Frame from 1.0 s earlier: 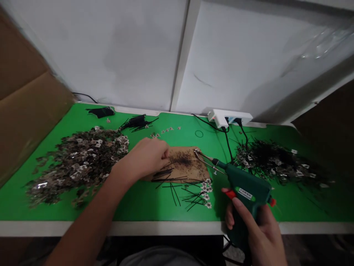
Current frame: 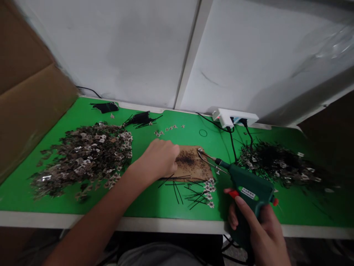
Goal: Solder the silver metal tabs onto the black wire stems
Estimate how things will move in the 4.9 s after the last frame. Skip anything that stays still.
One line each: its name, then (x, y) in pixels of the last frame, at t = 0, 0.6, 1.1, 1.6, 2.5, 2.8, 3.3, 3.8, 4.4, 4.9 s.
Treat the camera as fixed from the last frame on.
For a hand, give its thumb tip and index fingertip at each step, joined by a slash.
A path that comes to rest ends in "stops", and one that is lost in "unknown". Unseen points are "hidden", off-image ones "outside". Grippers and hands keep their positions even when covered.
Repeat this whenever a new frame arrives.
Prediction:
green soldering gun: (247, 191) (252, 190) (250, 187) (247, 183) (247, 182) (247, 182) (255, 187) (280, 196) (298, 213) (341, 209)
silver metal tab: (200, 150) (200, 150) (200, 150) (200, 150) (200, 150) (200, 150) (200, 150) (201, 150) (213, 184) hidden
black wire stem: hidden (190, 154) (195, 150) (196, 151) (196, 151) (196, 151) (196, 151) (196, 151) (202, 184) hidden
left hand: (171, 161)/(170, 162) (181, 154)/(183, 156) (188, 150)/(195, 144) (191, 151)/(198, 141) (191, 151)/(198, 146) (192, 151)/(198, 145) (191, 151)/(198, 144) (190, 151)/(198, 146) (205, 171)/(211, 169) unknown
right hand: (235, 196)/(232, 192) (239, 194)/(236, 194) (238, 193)/(235, 192) (238, 191)/(234, 191) (239, 188)/(235, 192) (239, 188)/(232, 189) (246, 194)/(239, 190) (268, 197)/(267, 192) (274, 204)/(271, 197) unknown

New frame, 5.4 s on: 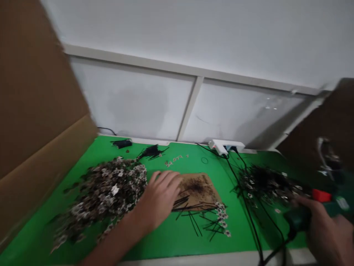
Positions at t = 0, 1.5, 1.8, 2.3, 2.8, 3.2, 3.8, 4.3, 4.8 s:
green soldering gun: (335, 205) (230, 182) (218, 174) stops
left hand: (178, 188)/(185, 181) (164, 173)/(165, 169) (161, 171)/(163, 169) (160, 171)/(160, 174) (157, 173)/(157, 167) (158, 173)/(157, 171) (166, 175)/(167, 169) (163, 177)/(167, 181) (160, 174)/(161, 180)
right hand: (287, 200)/(300, 204) (238, 203)/(226, 195) (189, 159)/(187, 156) (181, 155)/(178, 154) (162, 166)/(164, 165) (163, 167)/(162, 169) (180, 172)/(185, 173) (203, 185)/(199, 184) (197, 187)/(192, 186)

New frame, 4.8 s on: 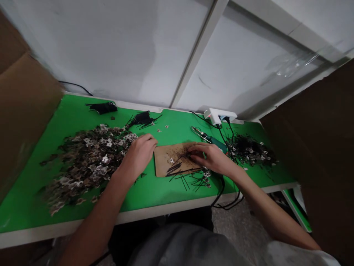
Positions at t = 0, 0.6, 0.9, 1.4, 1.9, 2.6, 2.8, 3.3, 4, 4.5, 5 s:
silver metal tab: hidden hidden hidden hidden (191, 156) (191, 156) (191, 156) (191, 156) (191, 156) (190, 155) (195, 149)
left hand: (155, 143)/(156, 149) (153, 144)/(153, 147) (151, 144)/(152, 145) (149, 143)/(152, 144) (159, 146)/(161, 150) (159, 146)/(161, 150) (159, 146)/(161, 150) (159, 148)/(161, 152) stops
right hand: (191, 155)/(186, 154) (195, 145)/(194, 146) (197, 147)/(193, 146) (200, 145)/(196, 144) (193, 159)/(190, 156) (194, 160)/(191, 161) (199, 157)/(197, 157) (200, 152)/(196, 151) (198, 149)/(196, 149) (193, 157)/(189, 157) (199, 154)/(196, 154)

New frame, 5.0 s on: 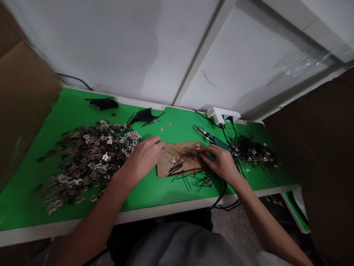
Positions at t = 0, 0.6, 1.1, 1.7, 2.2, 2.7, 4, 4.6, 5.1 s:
silver metal tab: hidden hidden (163, 147) (200, 153) stops
silver metal tab: (174, 160) (174, 160) (174, 160) (174, 160) (174, 160) (174, 160) (174, 160) (171, 161) (200, 155)
left hand: (161, 149)/(163, 152) (160, 148)/(164, 151) (157, 150)/(165, 144) (159, 150)/(163, 150) (163, 153)/(163, 153) (163, 153)/(162, 156) (162, 152)/(162, 154) (164, 155)/(165, 158) (164, 155)/(165, 160)
right hand: (202, 154)/(199, 154) (200, 153)/(198, 153) (163, 150)/(161, 150) (201, 160)/(197, 160) (200, 160)/(198, 160) (198, 158)/(198, 158) (201, 155)/(201, 157) (174, 163)/(171, 162) (201, 162)/(199, 163)

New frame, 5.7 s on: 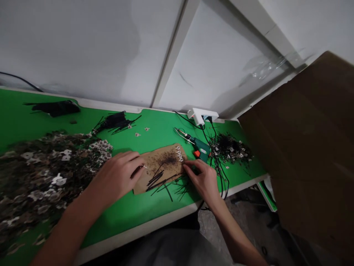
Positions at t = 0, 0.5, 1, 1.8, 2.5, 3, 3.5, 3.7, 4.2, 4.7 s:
silver metal tab: (145, 167) (146, 164) (142, 164) (183, 164) (182, 162) (182, 162) (181, 161) (181, 161) (180, 158) (180, 158)
left hand: (144, 165)/(145, 168) (142, 164)/(145, 169) (136, 169)/(146, 161) (142, 172)/(143, 167) (142, 172)/(142, 169) stops
right hand: (186, 165)/(183, 165) (188, 166)/(186, 164) (146, 171)/(140, 167) (187, 169)/(185, 170) (185, 166)/(184, 167) (186, 167)/(184, 167) (184, 164)/(183, 166) (184, 163)/(183, 165) (182, 161)/(184, 162) (181, 160)/(181, 161)

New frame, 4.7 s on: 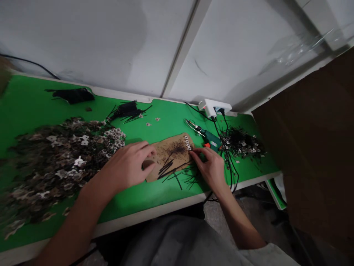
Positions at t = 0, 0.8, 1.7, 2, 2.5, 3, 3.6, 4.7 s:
right hand: (192, 151)/(191, 152) (197, 148)/(197, 150) (205, 162)/(202, 161) (204, 161)/(200, 160) (196, 151)/(196, 149) (197, 152)/(195, 152) (199, 153)/(195, 153) (190, 147)/(188, 148)

